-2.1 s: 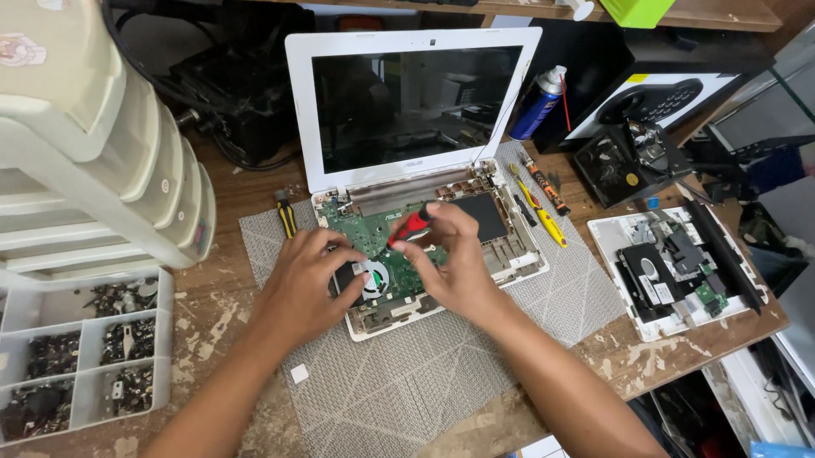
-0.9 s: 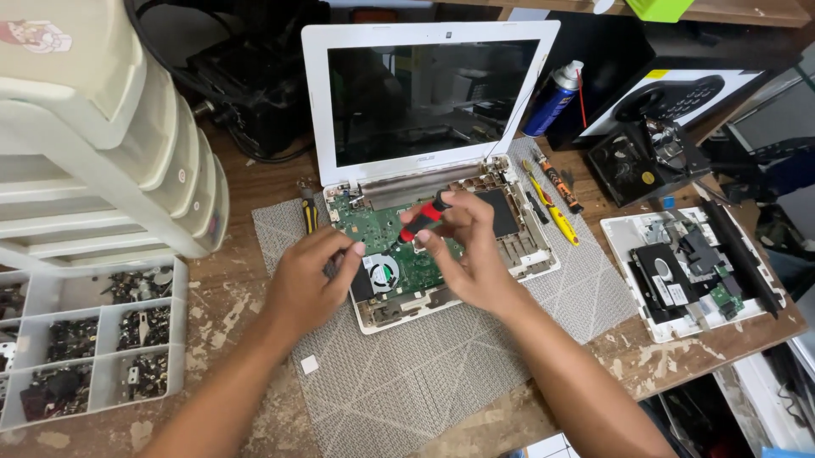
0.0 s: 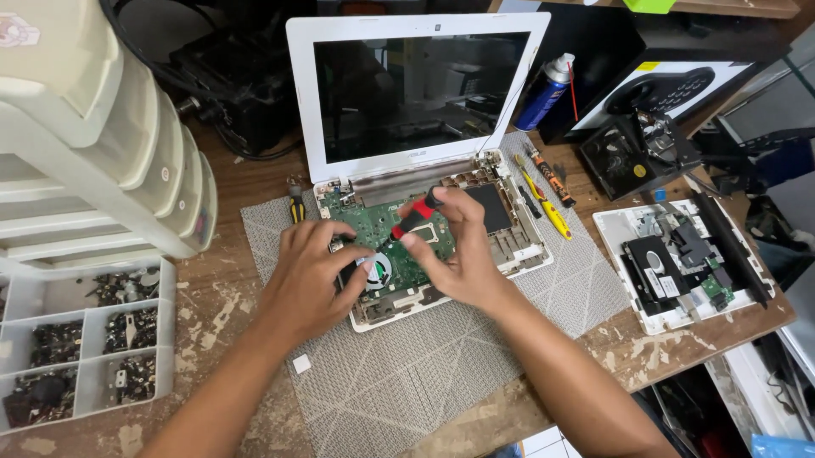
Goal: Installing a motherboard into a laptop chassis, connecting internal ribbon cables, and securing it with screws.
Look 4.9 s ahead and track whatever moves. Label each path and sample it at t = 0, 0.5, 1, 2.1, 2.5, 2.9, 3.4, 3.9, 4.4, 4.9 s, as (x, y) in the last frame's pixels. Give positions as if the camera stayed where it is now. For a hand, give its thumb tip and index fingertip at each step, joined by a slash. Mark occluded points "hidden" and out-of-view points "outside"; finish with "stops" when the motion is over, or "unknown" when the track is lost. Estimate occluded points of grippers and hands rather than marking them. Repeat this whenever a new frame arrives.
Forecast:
left hand: (363, 269)/(366, 260) (357, 267)/(367, 262) (358, 270)/(370, 260) (358, 270)/(368, 255) (356, 270)/(367, 256) (354, 269)/(369, 258) (354, 268)/(368, 259) (369, 284)/(373, 265) (370, 288)/(376, 270) (336, 257)/(346, 222)
right hand: (402, 236)/(431, 191) (400, 240)/(434, 196) (403, 236)/(434, 191) (406, 229)/(432, 180) (405, 226)/(433, 177) (397, 236)/(421, 187) (394, 241)/(415, 197) (397, 241)/(421, 193) (398, 241)/(417, 200) (402, 230)/(429, 186)

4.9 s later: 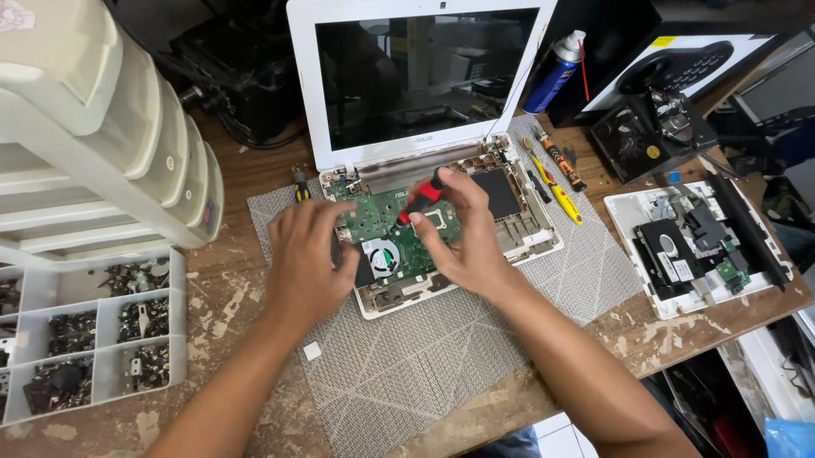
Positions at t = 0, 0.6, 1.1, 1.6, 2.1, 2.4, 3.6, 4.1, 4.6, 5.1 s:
red and black screwdriver: (419, 202) (420, 199) (419, 200) (416, 208) (415, 209) (418, 201) (417, 209) (419, 202) (423, 213) (413, 226)
left hand: (344, 245)/(354, 209) (340, 242)/(349, 219) (344, 243)/(359, 234) (357, 251)/(367, 241) (368, 258)/(378, 247) (367, 259)/(378, 250) (365, 259)/(378, 247) (366, 258)/(378, 247) (367, 259)/(379, 245) (369, 253)/(378, 241)
right hand: (411, 215)/(438, 170) (410, 218)/(443, 164) (415, 217)/(441, 166) (413, 222)/(432, 176) (408, 226)/(430, 182) (417, 216)/(442, 170) (406, 222)/(436, 183) (407, 218)/(433, 167) (408, 227)/(441, 181) (403, 244)/(416, 219)

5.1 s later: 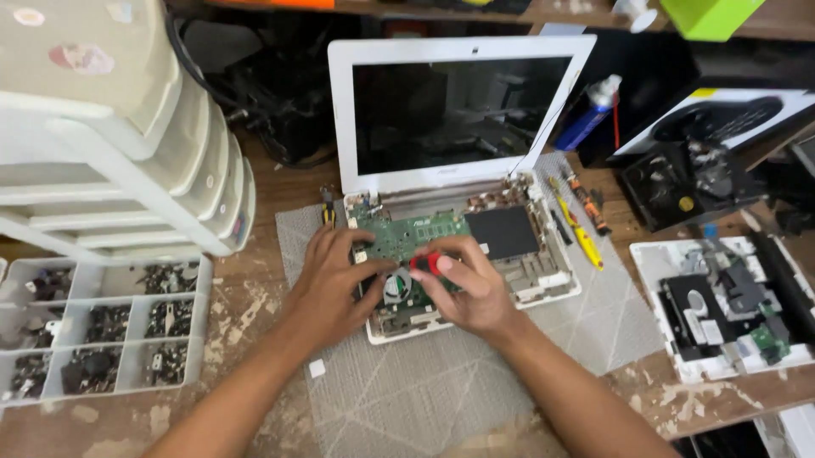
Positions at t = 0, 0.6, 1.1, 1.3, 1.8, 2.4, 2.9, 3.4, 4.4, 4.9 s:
red and black screwdriver: (427, 263) (414, 234) (421, 228) (419, 237) (418, 254) (413, 254) (416, 253) (418, 245) (426, 244) (420, 248)
left hand: (382, 284)/(392, 272) (351, 257)/(358, 253) (347, 257)/(356, 250) (348, 255)/(355, 252) (345, 256)/(356, 250) (345, 260)/(354, 253) (347, 269)/(360, 261) stops
right hand: (415, 279)/(429, 258) (413, 248)/(411, 209) (413, 256)/(419, 238) (413, 248)/(419, 232) (422, 254)/(414, 245) (419, 254)/(416, 249) (425, 259)/(413, 248) (418, 261)/(411, 235) (424, 248)/(423, 230) (431, 252)/(416, 244)

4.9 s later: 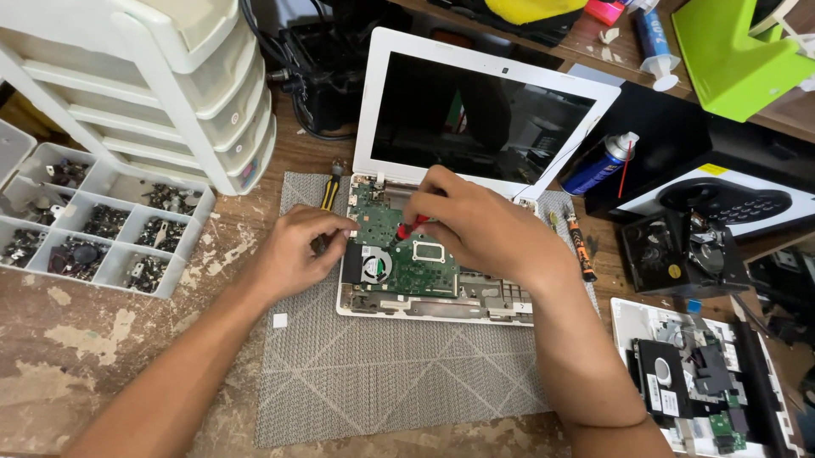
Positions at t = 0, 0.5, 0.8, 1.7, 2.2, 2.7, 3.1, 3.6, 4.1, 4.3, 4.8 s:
red and black screwdriver: (410, 225) (409, 222) (407, 217) (403, 214) (403, 221) (398, 222) (367, 198) (349, 185) (350, 184) (350, 186) (354, 202)
left hand: (343, 236)/(358, 233) (343, 236)/(358, 233) (366, 236)/(378, 204) (407, 228)/(423, 198) (407, 235)/(422, 204) (406, 234)/(411, 200) (363, 192)/(340, 154) (336, 177)/(301, 141) (336, 179)/(302, 143) (338, 181)/(304, 144) (348, 186)/(314, 147)
right hand: (419, 231)/(408, 220) (409, 233)/(400, 208) (396, 224)/(379, 174) (388, 240)/(392, 239) (397, 240)/(390, 238) (390, 240)/(381, 239) (417, 219)/(396, 206) (410, 231)/(400, 220) (398, 237)/(397, 228) stops

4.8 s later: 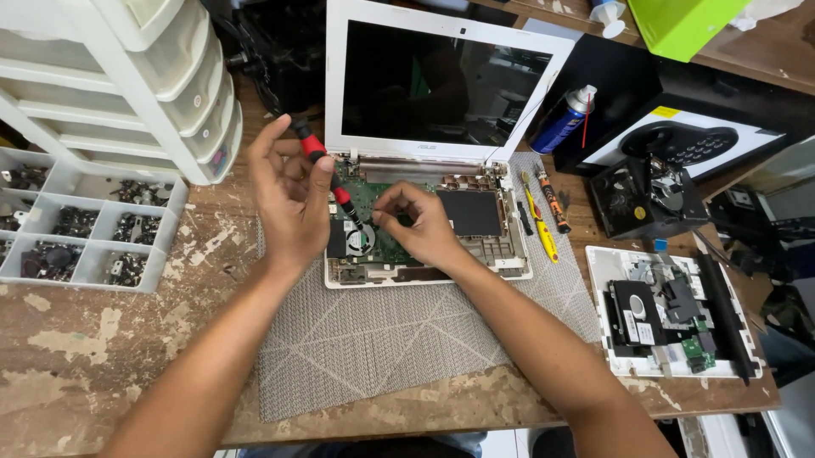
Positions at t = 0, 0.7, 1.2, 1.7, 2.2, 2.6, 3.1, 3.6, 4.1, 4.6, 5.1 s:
red and black screwdriver: (329, 174) (358, 195) (371, 207) (375, 205) (405, 194) (531, 190) (536, 193) (456, 178) (389, 187) (391, 214) (384, 210)
left hand: (320, 159)/(282, 122) (355, 184)/(325, 146) (368, 190)/(341, 156) (376, 192)/(352, 158) (414, 185)/(395, 151) (542, 173)/(539, 153) (551, 175)/(544, 159) (465, 152)/(459, 128) (397, 185)/(379, 163) (398, 220)/(407, 190) (382, 213)/(400, 178)
right hand: (375, 213)/(374, 205) (474, 206)/(477, 197) (554, 194)/(550, 178) (548, 203)/(553, 191) (554, 195)/(560, 182) (552, 191)/(555, 178) (562, 177)/(563, 172) (458, 223)/(459, 191) (377, 237)/(377, 230) (369, 246)/(370, 241) (363, 249)/(372, 244)

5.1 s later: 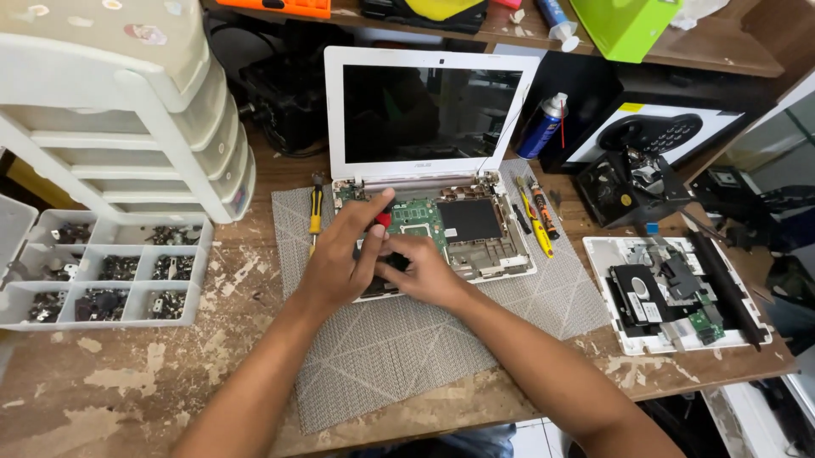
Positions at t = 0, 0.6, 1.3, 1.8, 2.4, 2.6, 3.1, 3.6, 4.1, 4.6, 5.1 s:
red and black screwdriver: (382, 225) (376, 229) (375, 234) (375, 238) (371, 241) (367, 241) (372, 238) (383, 238) (374, 236) (383, 234) (384, 236)
left hand: (381, 226)/(393, 194) (379, 227)/(390, 203) (379, 223)/(393, 202) (379, 228)/(393, 207) (366, 244)/(379, 222) (368, 241)/(370, 222) (392, 246)/(378, 223) (392, 243)/(393, 221) (392, 236)/(385, 217) (395, 237)/(393, 215) (397, 240)/(396, 215)
right hand: (368, 265)/(375, 259) (362, 269)/(370, 261) (361, 268)/(372, 261) (356, 272)/(369, 263) (356, 264)/(371, 257) (353, 263)/(363, 259) (352, 263)/(354, 254) (364, 262)/(362, 263) (365, 264)/(361, 261) stops

